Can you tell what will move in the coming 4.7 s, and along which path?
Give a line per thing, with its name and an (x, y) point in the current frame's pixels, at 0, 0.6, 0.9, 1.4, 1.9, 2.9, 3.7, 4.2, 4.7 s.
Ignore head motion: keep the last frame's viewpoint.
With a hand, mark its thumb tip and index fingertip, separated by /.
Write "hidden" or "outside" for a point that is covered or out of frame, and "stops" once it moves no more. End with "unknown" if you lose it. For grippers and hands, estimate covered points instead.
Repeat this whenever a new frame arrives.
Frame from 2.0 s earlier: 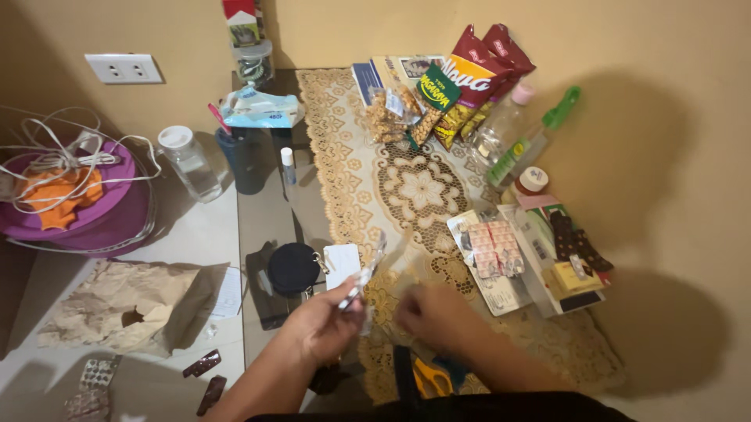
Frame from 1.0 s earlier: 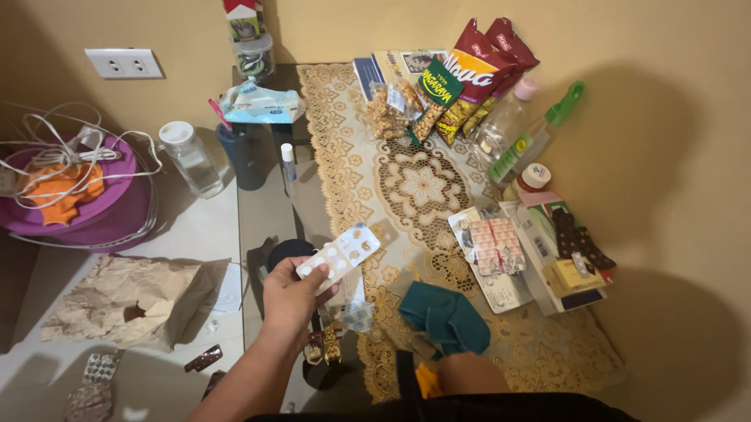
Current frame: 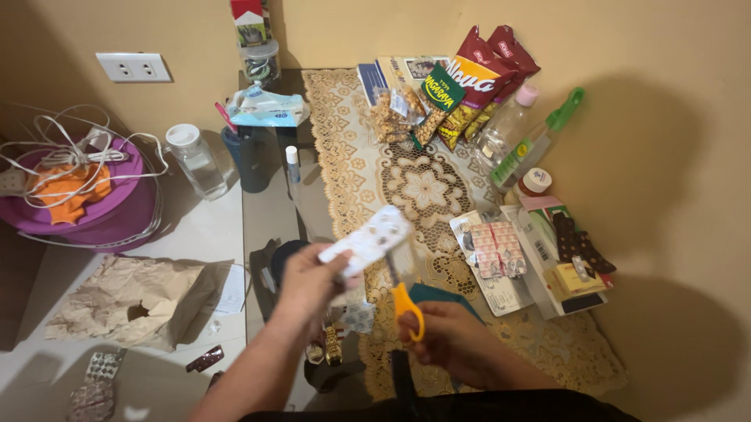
white pill blister pack: (366, 243) (367, 262) (367, 260) (379, 282) (401, 281) (401, 281) hidden hidden hidden
orange-handled scissors: (401, 298) (395, 308) (392, 306) (399, 315) (390, 333) stops
round black zip pouch: (287, 259) (287, 259) (287, 259) (287, 259) (287, 259) (287, 259) (287, 259) (287, 263) (336, 256)
left hand: (347, 256)/(349, 252) (347, 265)/(347, 265) (349, 263)/(349, 262) (363, 285)/(362, 283) (405, 285)/(401, 276) (392, 281)/(388, 277) (307, 313)/(282, 250) (299, 294)/(289, 234) (353, 276)/(328, 243)
right hand: (408, 315)/(404, 326) (402, 310)/(403, 331) (401, 313)/(398, 331) (400, 326)/(406, 337) (422, 289)/(421, 280) (421, 302)/(418, 288) (358, 295)/(351, 255) (325, 286)/(312, 252) (333, 249)/(326, 250)

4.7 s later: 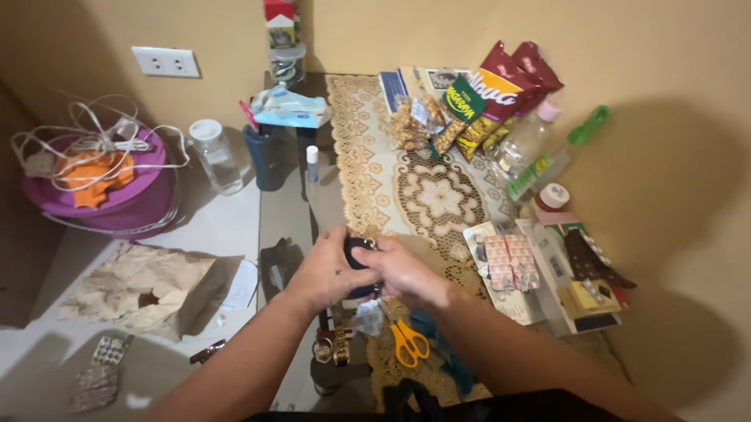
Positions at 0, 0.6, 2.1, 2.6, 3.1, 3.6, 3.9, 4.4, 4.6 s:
white pill blister pack: hidden hidden (407, 280) (407, 280) (408, 280) (300, 269) (278, 273) (288, 266) (279, 265)
round black zip pouch: (360, 254) (423, 285) (603, 354) stops
small silver-blue blister piece: (368, 318) (368, 318) (368, 318) (368, 318) (372, 315) (283, 266) (264, 281) (277, 279) (274, 276)
left hand: (377, 275)/(352, 242) (404, 253)/(398, 270) (355, 281)/(356, 268) (335, 278)/(340, 258) (373, 326)/(373, 307) (296, 268)/(286, 266) (256, 272)/(254, 270) (256, 265)/(268, 261) (248, 267)/(258, 261)
right hand: (356, 248)/(348, 249) (442, 285)/(434, 271) (400, 317)/(406, 319) (441, 264)/(439, 257) (413, 276)/(416, 267) (365, 267)/(365, 262) (365, 276)/(370, 270) (302, 255)/(296, 249) (314, 248)/(305, 237)

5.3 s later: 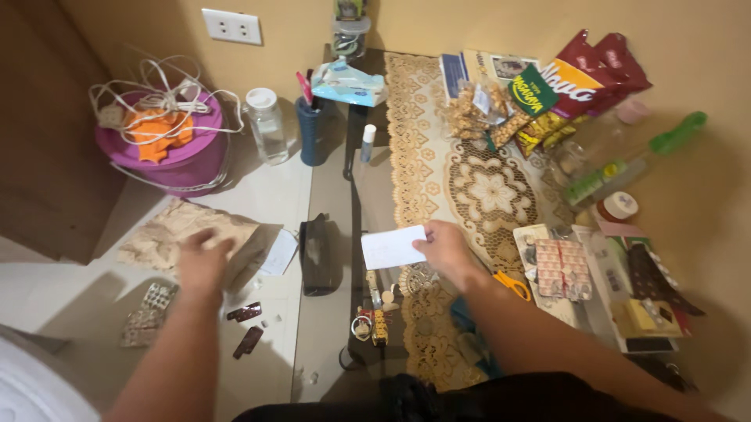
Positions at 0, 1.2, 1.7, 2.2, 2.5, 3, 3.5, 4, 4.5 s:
round black zip pouch: (655, 377) (655, 377) (655, 377) (651, 373) (663, 385) (695, 421) (662, 382) stops
white paper slip: (393, 247) (555, 323) (605, 355) (590, 377) (579, 388) (631, 373) (625, 372) (617, 383) (617, 383)
teal cloth: (472, 334) (472, 334) (472, 334) (472, 334) (472, 334) (472, 334) (472, 334) (491, 317) (496, 282)
left hand: (233, 242)/(213, 235) (552, 326)/(555, 304) (579, 354)/(586, 348) (576, 362)/(588, 364) (568, 369)/(581, 374) (619, 373)/(632, 369) (624, 381)/(641, 372) (397, 291)/(396, 262) (373, 358)/(364, 304)
right hand: (415, 245)/(419, 233) (585, 336)/(588, 322) (633, 381)/(652, 378) (634, 392)/(676, 396) (638, 388)/(681, 400) (666, 419)/outside (636, 399)/(674, 394) (487, 347)/(486, 308) (401, 315)/(394, 300)

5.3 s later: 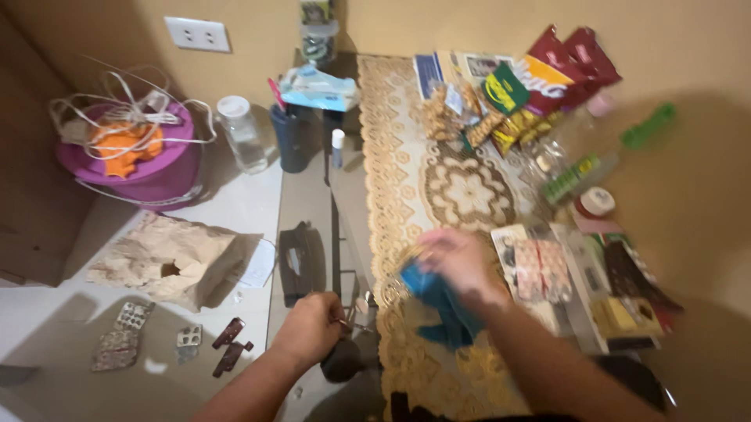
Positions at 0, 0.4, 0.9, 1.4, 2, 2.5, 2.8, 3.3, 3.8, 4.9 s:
gold metal watch: (413, 251) (442, 146) (446, 152) (453, 161) stops
keychain with metal ring: (345, 319) (348, 280) (374, 266) (412, 268) (465, 147) (452, 150) (444, 151) stops
left hand: (342, 324)/(336, 317) (355, 289)/(344, 291) (358, 257)/(361, 261) (374, 294)/(365, 273) (358, 310)/(351, 291) (352, 316)/(352, 288) (358, 312)/(354, 292) (359, 312)/(355, 304) (356, 305)/(354, 300) (357, 300)/(356, 297)
right hand: (427, 250)/(420, 241) (452, 146)/(452, 139) (457, 171)/(454, 157) (419, 263)/(412, 257) (471, 145)/(465, 139) (434, 181)/(429, 177) (413, 306)/(406, 299) (395, 338)/(401, 327) (369, 309)/(374, 298) (442, 266)/(437, 258)

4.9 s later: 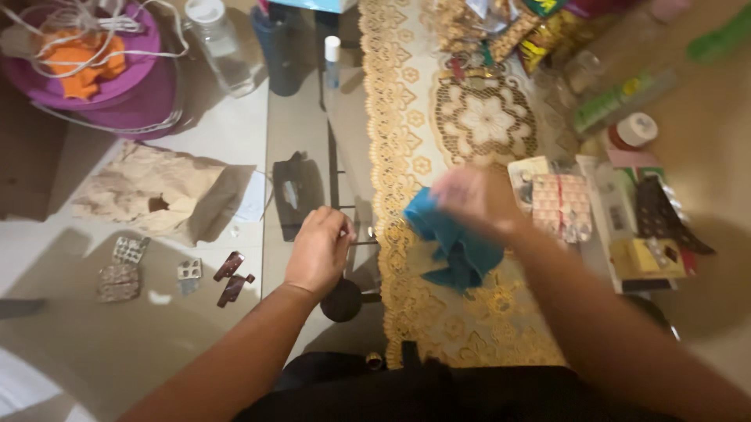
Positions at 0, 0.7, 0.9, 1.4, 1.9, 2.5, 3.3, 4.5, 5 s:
teal cloth: (455, 240) (455, 240) (455, 240) (438, 232) (362, 152) (301, 170) (308, 234) (316, 216) (316, 216)
brown cardboard piece: hidden hidden hidden hidden hidden hidden hidden (376, 180) (448, 246)
blue and white medicine packet: hidden hidden hidden hidden hidden outside hidden (383, 243) (449, 260)
left hand: (350, 237)/(349, 234) (381, 241)/(380, 228) (386, 241)/(389, 234) (348, 223)/(355, 219) (184, 171)/(155, 140) (244, 227)/(263, 233) (82, 368)/outside (366, 232)/(413, 210) (448, 238)/(456, 201)
right hand: (446, 202)/(440, 194) (393, 310)/(383, 299) (468, 151)/(469, 144) (437, 241)/(431, 204) (379, 151)/(374, 128) (324, 163)/(318, 138) (311, 240)/(298, 207) (411, 182)/(401, 168) (506, 212)/(511, 200)

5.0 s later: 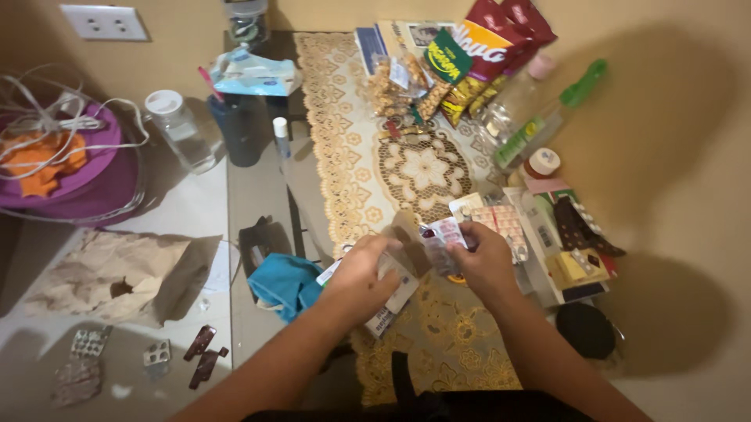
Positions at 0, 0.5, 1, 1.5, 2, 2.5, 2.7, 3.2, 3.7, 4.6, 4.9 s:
pink pill blister pack: (445, 233) (518, 211) (507, 212) (495, 212) stops
white sachet: hidden (397, 252) (397, 252) (383, 252) (391, 249) (465, 185) (493, 152) (481, 110) (480, 113) (483, 120) (483, 120)
brown cardboard piece: (397, 285) hidden hidden hidden (362, 245) (359, 263) (355, 268) (345, 271) (342, 267) (342, 262) (366, 256)
left hand: (395, 277)/(397, 243) (374, 269)/(379, 258) (333, 257)/(340, 251) (351, 281)/(350, 264) (386, 265)/(389, 252) (367, 262)/(369, 256) (363, 265)/(367, 260) (354, 267)/(358, 258) (353, 261)/(357, 257) (350, 258)/(350, 248) (348, 247)/(359, 252)
right hand: (447, 246)/(450, 234) (525, 212)/(535, 196) (480, 219)/(485, 207) (399, 273)/(398, 246) (402, 269)/(400, 259) (487, 178)/(498, 153) (512, 150)/(508, 142) (490, 132)/(488, 119) (492, 130)/(490, 118) (382, 244)/(377, 247) (377, 252)/(378, 263)

